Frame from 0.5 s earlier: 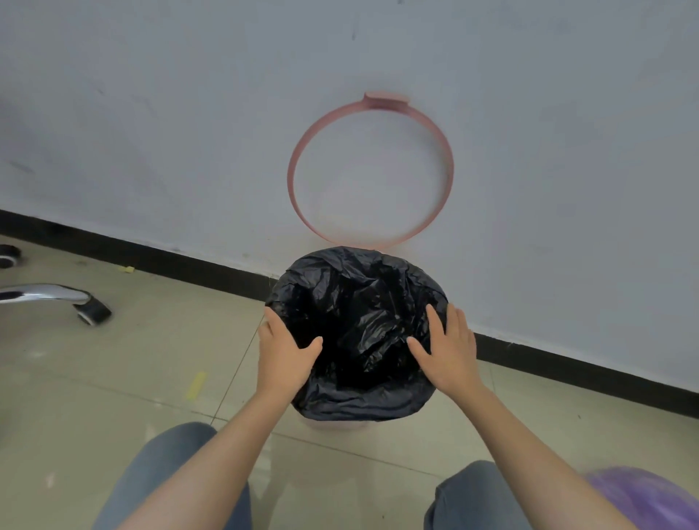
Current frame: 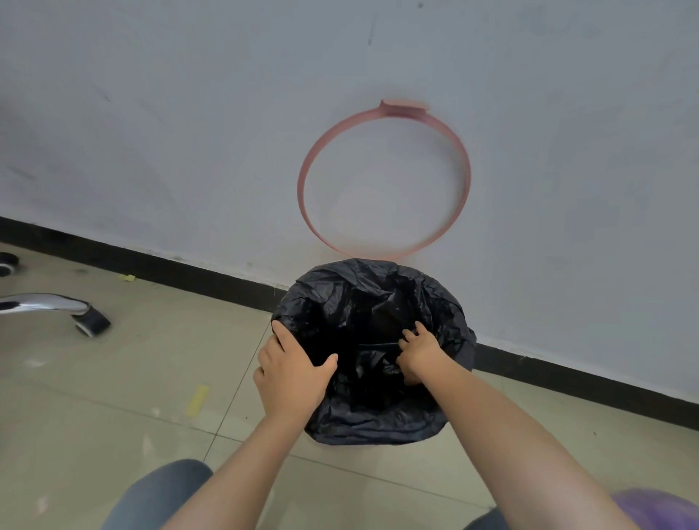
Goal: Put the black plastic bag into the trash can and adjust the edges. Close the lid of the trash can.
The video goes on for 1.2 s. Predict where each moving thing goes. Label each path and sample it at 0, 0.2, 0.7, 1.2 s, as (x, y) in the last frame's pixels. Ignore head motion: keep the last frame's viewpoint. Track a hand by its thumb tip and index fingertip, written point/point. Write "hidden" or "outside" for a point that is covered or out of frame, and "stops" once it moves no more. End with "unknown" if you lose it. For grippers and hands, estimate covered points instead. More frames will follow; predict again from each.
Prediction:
pink ring lid: (384, 184) (384, 184) (384, 184) (387, 200)
right hand: (405, 374)/(398, 351) (393, 371)/(389, 347) (437, 226)/(441, 194) (426, 153)/(437, 123)

